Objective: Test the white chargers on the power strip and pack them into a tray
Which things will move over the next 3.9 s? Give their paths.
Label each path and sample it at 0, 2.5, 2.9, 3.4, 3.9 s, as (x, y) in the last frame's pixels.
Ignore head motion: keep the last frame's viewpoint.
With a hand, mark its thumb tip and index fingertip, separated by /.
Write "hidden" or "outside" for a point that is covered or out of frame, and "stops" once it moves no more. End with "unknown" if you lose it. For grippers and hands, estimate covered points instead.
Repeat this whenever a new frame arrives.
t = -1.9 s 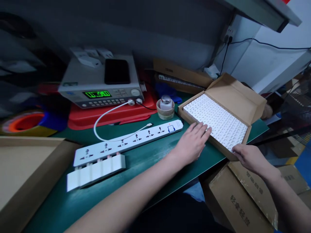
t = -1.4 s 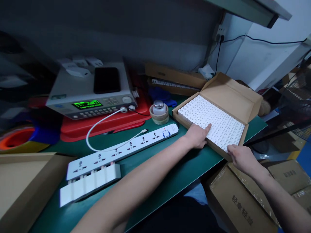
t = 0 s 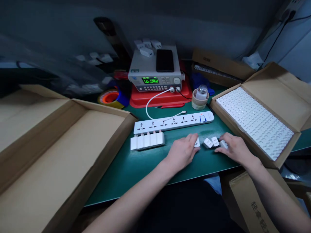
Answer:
bunch of white chargers: (147, 141) (146, 147) (162, 137) (169, 135) (167, 137)
bunch of white chargers: (212, 142) (211, 140) (185, 134) (192, 133) (192, 133)
left hand: (198, 147)/(199, 137) (158, 152)/(152, 137) (171, 142)/(158, 129) (175, 139)/(170, 126) (176, 143)/(171, 127)
right hand: (214, 148)/(218, 142) (202, 147)/(204, 132) (186, 141)/(191, 125) (216, 101)/(227, 95) (216, 101)/(227, 97)

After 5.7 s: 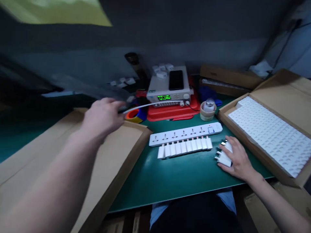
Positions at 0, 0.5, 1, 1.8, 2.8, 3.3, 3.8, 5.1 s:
bunch of white chargers: (225, 155) (224, 153) (224, 153) (226, 152) (226, 155) (236, 143) hidden (224, 140)
bunch of white chargers: hidden hidden hidden (180, 141) (145, 167) (132, 159) (133, 162) (142, 156)
right hand: (220, 162)/(219, 146) (219, 164)/(218, 146) (218, 165)/(217, 145) (221, 160)/(220, 147) (224, 163)/(219, 148) (229, 156)/(227, 143) unknown

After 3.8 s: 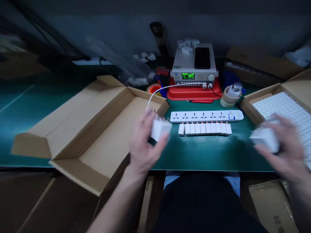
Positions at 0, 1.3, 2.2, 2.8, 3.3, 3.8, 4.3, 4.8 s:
bunch of white chargers: (160, 129) (164, 129) (167, 128) stops
bunch of white chargers: hidden (256, 106) (266, 108) (250, 156) (250, 155) (253, 153) (255, 156) (237, 149)
bunch of white chargers: hidden hidden hidden hidden (271, 97) (208, 162) (192, 151) (190, 149)
left hand: (166, 136)/(157, 117) (187, 133)/(184, 115) (224, 110)/(240, 87) (266, 98)/(285, 92) (271, 100)/(287, 88) (216, 165)/(227, 145) (193, 155)/(197, 137) unknown

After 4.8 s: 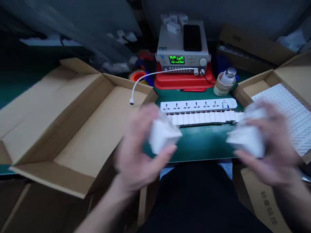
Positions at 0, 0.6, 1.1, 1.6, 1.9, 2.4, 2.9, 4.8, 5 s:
bunch of white chargers: (232, 136) (215, 130) stops
bunch of white chargers: hidden hidden (252, 98) (261, 94) (265, 127) (245, 139) (243, 140) hidden (243, 136)
bunch of white chargers: hidden hidden hidden hidden hidden (275, 87) (271, 90) (153, 137) (163, 142)

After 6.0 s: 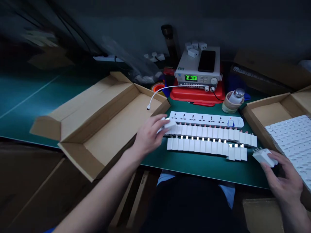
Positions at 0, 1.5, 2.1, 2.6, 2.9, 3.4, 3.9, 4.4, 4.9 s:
white test cable: (170, 87) (170, 87) (173, 88) (170, 76) (173, 77) (179, 74) (177, 74) (175, 76) (179, 78)
bunch of white chargers: (238, 153) (238, 153) (238, 153) (236, 154) (231, 153) stops
pair of white chargers: (170, 124) (180, 117) (177, 117) stops
pair of white chargers: (265, 157) (213, 118) (222, 119) stops
pair of white chargers: hidden hidden hidden hidden (242, 158) (213, 125) (190, 116) (202, 118) hidden
left hand: (166, 129)/(169, 124) (173, 119)/(181, 104) (151, 107)/(147, 106) (157, 103)/(161, 105) (169, 112)/(171, 112) (169, 112)/(171, 115) (168, 112)/(172, 113) (178, 114)/(180, 115) (178, 115)/(181, 116)
right hand: (260, 163)/(266, 154) (212, 121)/(209, 116) (223, 124)/(220, 110) (235, 161)/(241, 148) (235, 161)/(238, 150) (214, 131)/(213, 122) (190, 118)/(190, 117) (203, 118)/(200, 115) (206, 119)/(200, 118)

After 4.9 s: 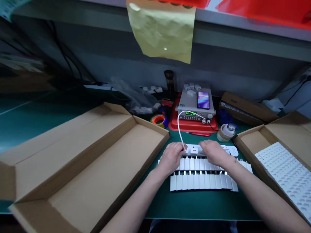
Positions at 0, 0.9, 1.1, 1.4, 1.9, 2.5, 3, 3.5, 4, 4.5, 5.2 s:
white test cable: (181, 113) (176, 114) (178, 113) (186, 109) (183, 121) (179, 123) (180, 123) (184, 130) (185, 127) (185, 127) (191, 124)
pair of white chargers: (191, 150) (177, 149) (174, 149) (183, 151) (177, 145) (160, 134) (163, 135) stops
pair of white chargers: hidden hidden hidden hidden hidden hidden (164, 165) (163, 169) (188, 148) (180, 148) (176, 146)
left hand: (183, 150)/(187, 151) (176, 151)/(180, 145) (172, 150)/(176, 148) (181, 155)/(185, 144) (183, 152)/(179, 141) (167, 137)/(162, 136) (163, 167)/(166, 155) (162, 174)/(163, 163) (181, 149)/(187, 153) (174, 150)/(181, 148) (196, 154)/(199, 149)
right hand: (208, 151)/(202, 149) (181, 147)/(182, 147) (184, 148)/(185, 149) (189, 143)/(190, 144) (197, 148)/(193, 151) (197, 146)/(193, 149) (197, 146)/(196, 149) (207, 147)/(205, 150) (207, 147)/(206, 151) (208, 148)/(206, 151) (216, 148)/(215, 150)

